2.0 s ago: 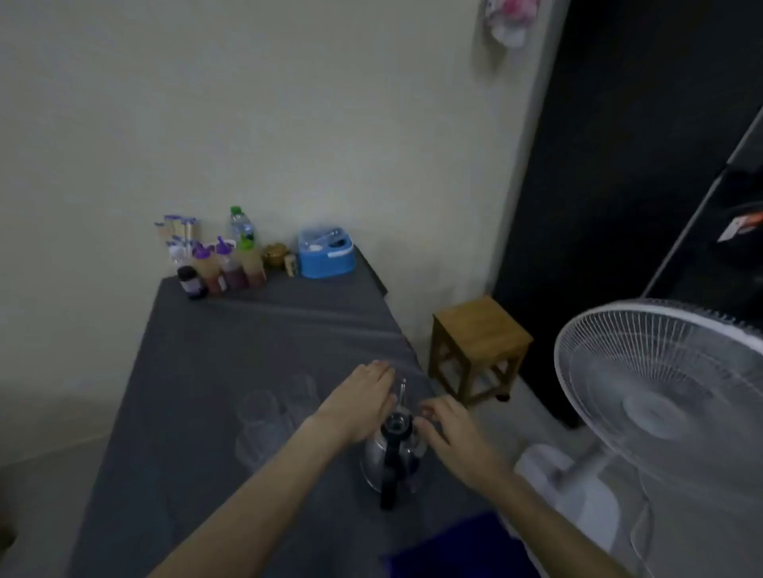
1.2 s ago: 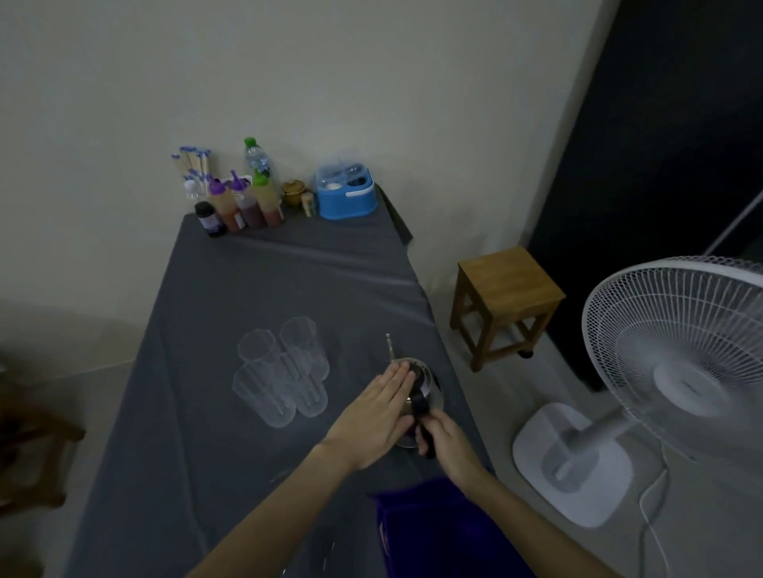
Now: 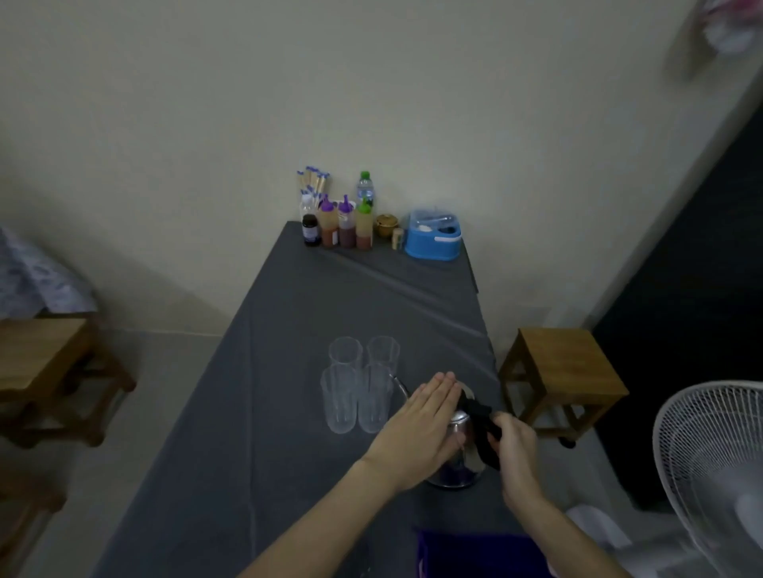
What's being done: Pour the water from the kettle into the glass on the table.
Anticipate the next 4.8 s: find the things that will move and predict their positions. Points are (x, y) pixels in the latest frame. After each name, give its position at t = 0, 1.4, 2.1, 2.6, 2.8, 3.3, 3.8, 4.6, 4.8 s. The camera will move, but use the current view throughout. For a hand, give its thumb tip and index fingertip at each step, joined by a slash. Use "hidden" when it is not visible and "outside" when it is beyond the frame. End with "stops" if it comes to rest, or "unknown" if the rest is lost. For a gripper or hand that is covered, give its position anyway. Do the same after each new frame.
stainless steel kettle with black handle: (459, 443) (463, 410) (468, 402) (471, 394) (472, 394) (475, 393) (476, 417) (439, 389) (440, 386)
left hand: (465, 429)/(457, 380) (444, 399)/(428, 348) (446, 391)/(424, 341) (453, 388)/(426, 337) (449, 388)/(426, 337) (451, 388)/(430, 336) (457, 398)/(446, 347) (420, 379)/(399, 330) (415, 377)/(394, 329)
right hand: (494, 418)/(480, 426) (473, 355)/(471, 380) (471, 349)/(477, 376) (472, 339)/(477, 368) (472, 338)/(480, 366) (475, 337)/(479, 365) (491, 363)/(481, 384) (444, 337)/(443, 363) (439, 332)/(445, 358)

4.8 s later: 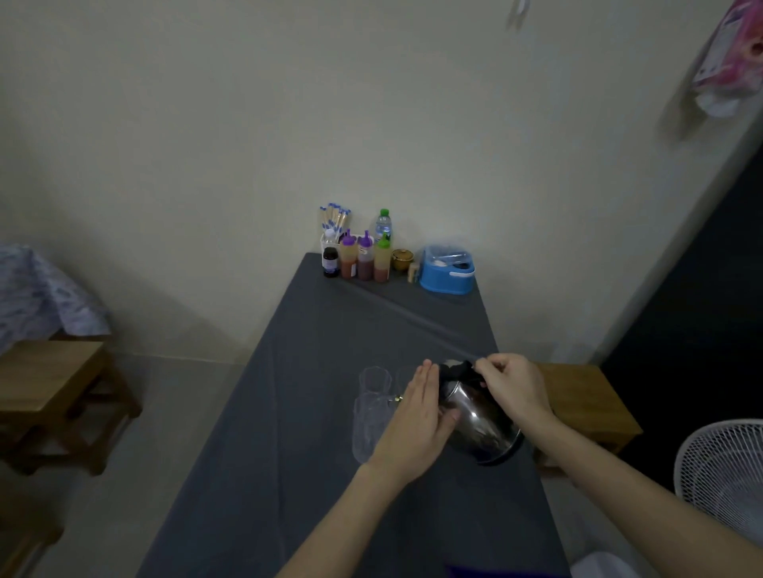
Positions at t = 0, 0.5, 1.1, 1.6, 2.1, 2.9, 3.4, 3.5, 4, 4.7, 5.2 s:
stainless steel kettle with black handle: (477, 417) (477, 411) (479, 407) (478, 406) (474, 406) (481, 424) (493, 419) (499, 411) (505, 386) (499, 366) (495, 362)
left hand: (459, 407)/(436, 360) (455, 405)/(429, 360) (451, 399)/(428, 357) (451, 398)/(427, 355) (447, 396)/(426, 354) (464, 406)/(444, 362) (488, 393)/(474, 355) (490, 386)/(475, 348) (487, 370)/(461, 338) (471, 362)/(448, 328) (467, 358)/(444, 325)
right hand: (479, 364)/(487, 389) (471, 359)/(475, 381) (469, 356)/(474, 378) (468, 354)/(469, 374) (467, 352)/(472, 374) (488, 373)/(489, 397) (517, 376)/(510, 393) (516, 367)/(508, 381) (503, 338)/(506, 359) (487, 317)/(495, 338) (480, 314)/(489, 335)

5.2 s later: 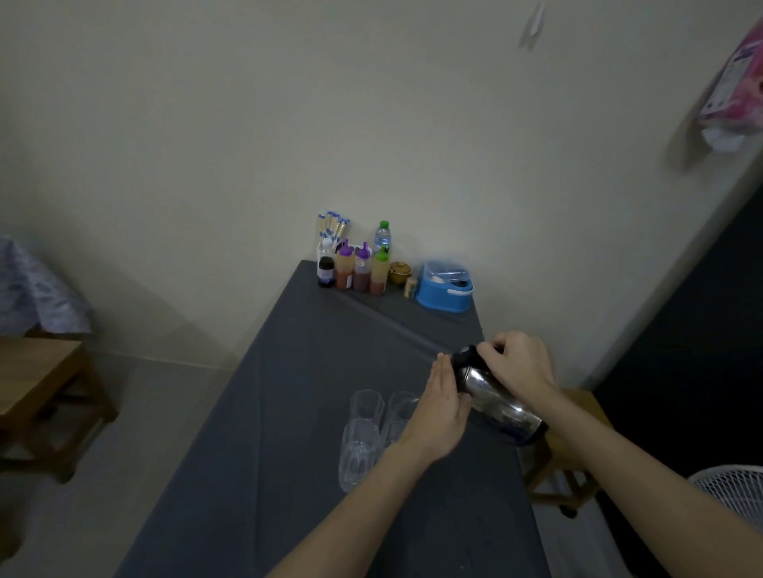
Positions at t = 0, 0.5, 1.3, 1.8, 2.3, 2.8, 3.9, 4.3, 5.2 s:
stainless steel kettle with black handle: (497, 398) (502, 398) (484, 433) (454, 414) (446, 401) (446, 392) (440, 380) (458, 398) (515, 515)
left hand: (468, 392)/(444, 354) (471, 391)/(450, 351) (474, 400)/(458, 362) (427, 394)/(412, 353) (415, 399)/(394, 358) (415, 392)/(390, 355) (407, 388)/(381, 352) (427, 389)/(415, 346) (518, 496)/(529, 458)
right hand: (483, 345)/(492, 368) (489, 343)/(501, 367) (506, 382)/(509, 412) (456, 357)/(455, 381) (429, 351)/(438, 372) (424, 347)/(433, 363) (410, 337)/(421, 352) (458, 350)/(458, 368) (555, 512)/(552, 526)

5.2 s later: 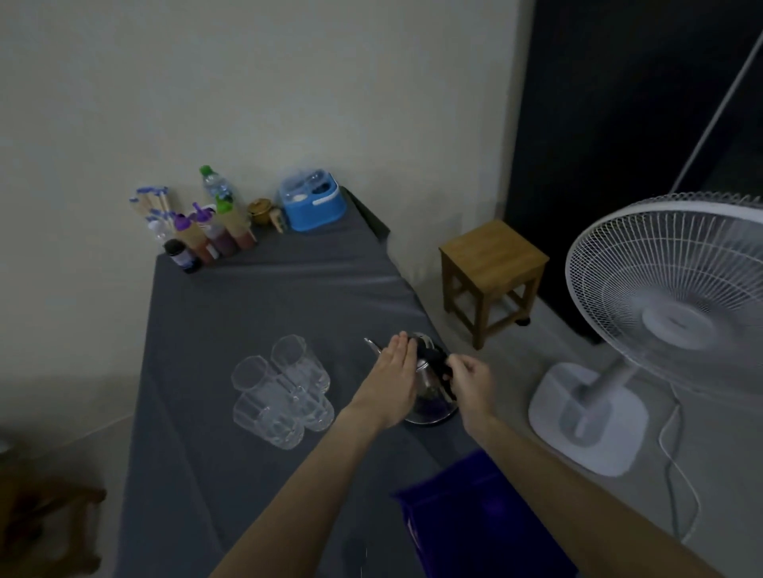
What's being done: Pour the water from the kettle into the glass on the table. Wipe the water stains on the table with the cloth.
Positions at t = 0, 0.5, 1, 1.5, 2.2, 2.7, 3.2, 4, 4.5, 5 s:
purple cloth: (479, 524) (479, 524) (479, 524) (471, 547) (381, 528) (359, 513) (242, 576) (384, 572) (378, 571) outside
left hand: (408, 372)/(407, 333) (434, 397)/(429, 353) (391, 553)/(395, 502) outside outside stops
right hand: (448, 363)/(445, 378) (465, 386)/(463, 394) (445, 572)/(464, 499) (436, 568)/(446, 505) (367, 500)/(392, 478) (354, 519)/(364, 479) outside/(243, 564) outside/(388, 565) outside/(397, 498) outside

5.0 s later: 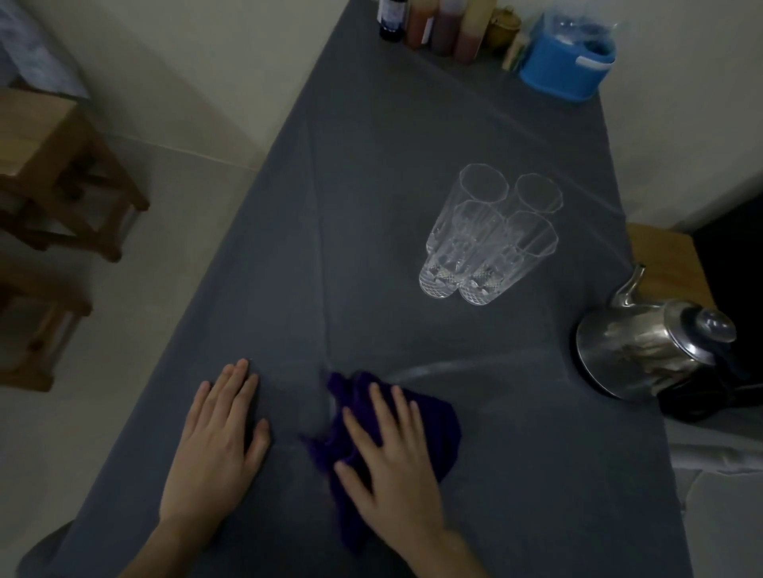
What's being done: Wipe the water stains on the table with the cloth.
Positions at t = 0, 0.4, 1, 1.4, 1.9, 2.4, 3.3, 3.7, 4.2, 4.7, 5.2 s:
purple cloth: (384, 447) (374, 429) (599, 505) (527, 425) (394, 361) (437, 458) (498, 393) (363, 349) (315, 289) (286, 333) (334, 441)
left hand: (267, 420)/(255, 379) (265, 417)/(254, 374) (266, 420)/(252, 379) (265, 420)/(253, 379) (264, 419)/(254, 377) (268, 419)/(254, 376) (268, 419)/(255, 377) (267, 417)/(258, 375) (262, 415)/(227, 371) (252, 412)/(224, 368) (164, 460)/(158, 417)
right hand: (339, 461)/(344, 410) (355, 437)/(339, 406) (574, 507)/(598, 470) (511, 415)/(509, 397) (368, 365)/(369, 341) (429, 490)/(414, 454) (479, 394)/(490, 373) (346, 372)/(343, 338) (307, 299)/(297, 275) (288, 349)/(271, 323) (354, 481)/(311, 447)

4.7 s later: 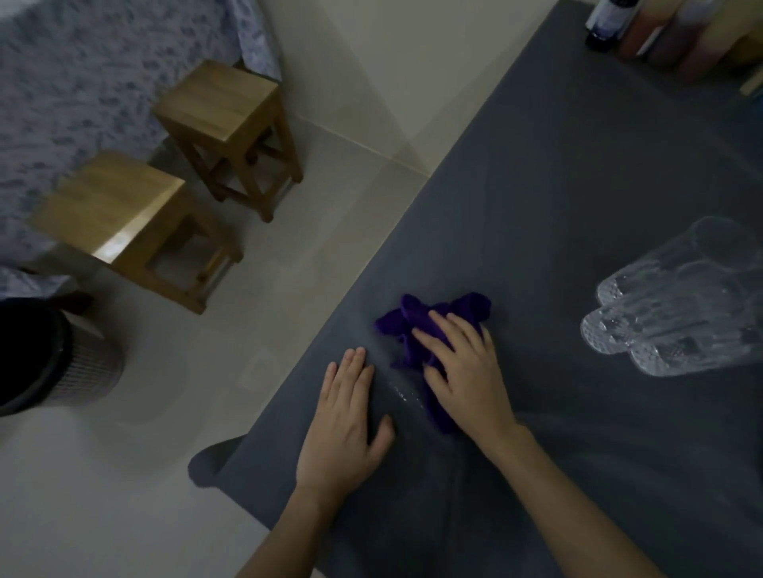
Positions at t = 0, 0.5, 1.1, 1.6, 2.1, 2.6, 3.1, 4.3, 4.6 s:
purple cloth: (435, 346) (457, 469) (386, 387) (583, 486) (540, 472) (526, 426) (438, 315) (434, 454) outside
left hand: (390, 412)/(372, 361) (313, 428)/(312, 387) (297, 431)/(306, 391) (295, 434)/(301, 391) (351, 405)/(348, 363) (351, 394)/(348, 357) (348, 395)/(347, 359) (349, 395)/(346, 354) (349, 396)/(341, 356)
right hand: (433, 362)/(420, 330) (471, 518)/(435, 466) (354, 407)/(355, 372) (569, 529)/(557, 472) (501, 476)/(501, 445) (505, 447)/(509, 400) (409, 318)/(419, 293) (416, 499)/(411, 446) outside

